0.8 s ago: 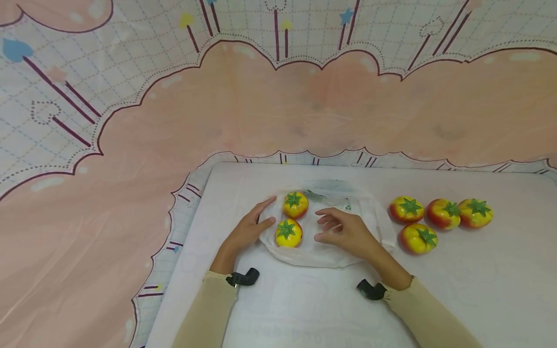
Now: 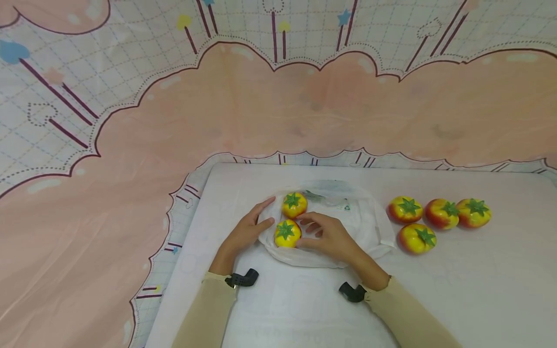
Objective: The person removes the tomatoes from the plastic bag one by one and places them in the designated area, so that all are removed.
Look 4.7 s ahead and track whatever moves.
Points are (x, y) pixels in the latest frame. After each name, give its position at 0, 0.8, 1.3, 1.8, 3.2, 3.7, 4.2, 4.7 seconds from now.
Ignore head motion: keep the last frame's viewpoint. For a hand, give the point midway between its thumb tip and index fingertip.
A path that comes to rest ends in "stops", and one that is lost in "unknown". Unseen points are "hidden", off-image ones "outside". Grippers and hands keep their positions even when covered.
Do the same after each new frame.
yellow-red tomato: (288, 234) (288, 234) (287, 233) (287, 234) (302, 231) (310, 228) (321, 225) (333, 223)
right hand: (291, 231) (282, 232) (282, 233) (282, 233) (296, 229) (304, 227) (315, 223) (327, 221)

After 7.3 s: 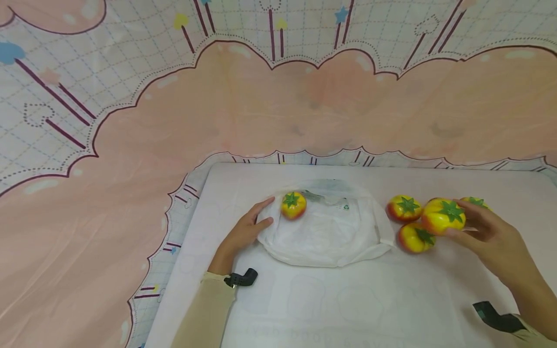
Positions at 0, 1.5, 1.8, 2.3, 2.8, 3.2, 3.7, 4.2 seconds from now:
yellow-red tomato: (443, 217) (460, 231) (456, 236) (454, 237) stops
right hand: (443, 213) (462, 229) (459, 232) (455, 234) stops

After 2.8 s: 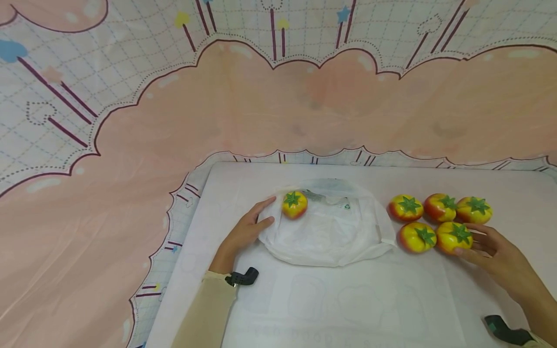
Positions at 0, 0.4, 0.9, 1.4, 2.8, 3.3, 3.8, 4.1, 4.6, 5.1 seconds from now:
right hand: (454, 234) (455, 235) (453, 234) (453, 233) (451, 211) (431, 199) (401, 194) (385, 192) (360, 192) (335, 194)

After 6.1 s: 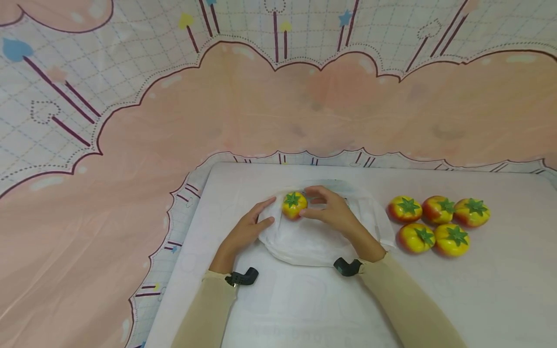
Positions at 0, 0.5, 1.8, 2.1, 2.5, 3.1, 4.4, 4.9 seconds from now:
yellow-red tomato: (294, 205) (294, 205) (295, 206) (296, 207) (298, 206) (307, 201) (341, 199) (365, 200)
right hand: (296, 202) (288, 201) (287, 203) (288, 204) (291, 202) (300, 197) (335, 194) (360, 194)

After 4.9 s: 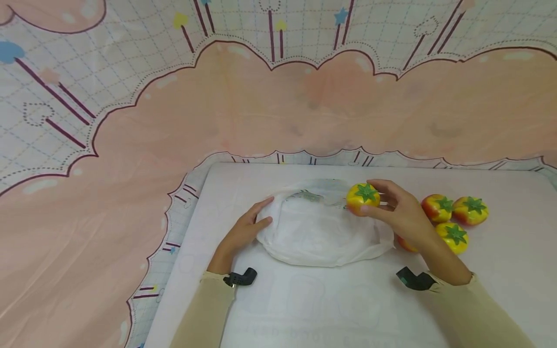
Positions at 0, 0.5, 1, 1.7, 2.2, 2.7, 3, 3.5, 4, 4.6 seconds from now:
yellow-red tomato: (363, 199) (389, 204) (417, 206) (466, 207) (483, 220) (487, 231) (488, 233) (489, 237) (486, 241) (484, 242)
right hand: (358, 193) (386, 197) (416, 199) (464, 201) (482, 212) (485, 222) (486, 225) (488, 228) (484, 231) (481, 231)

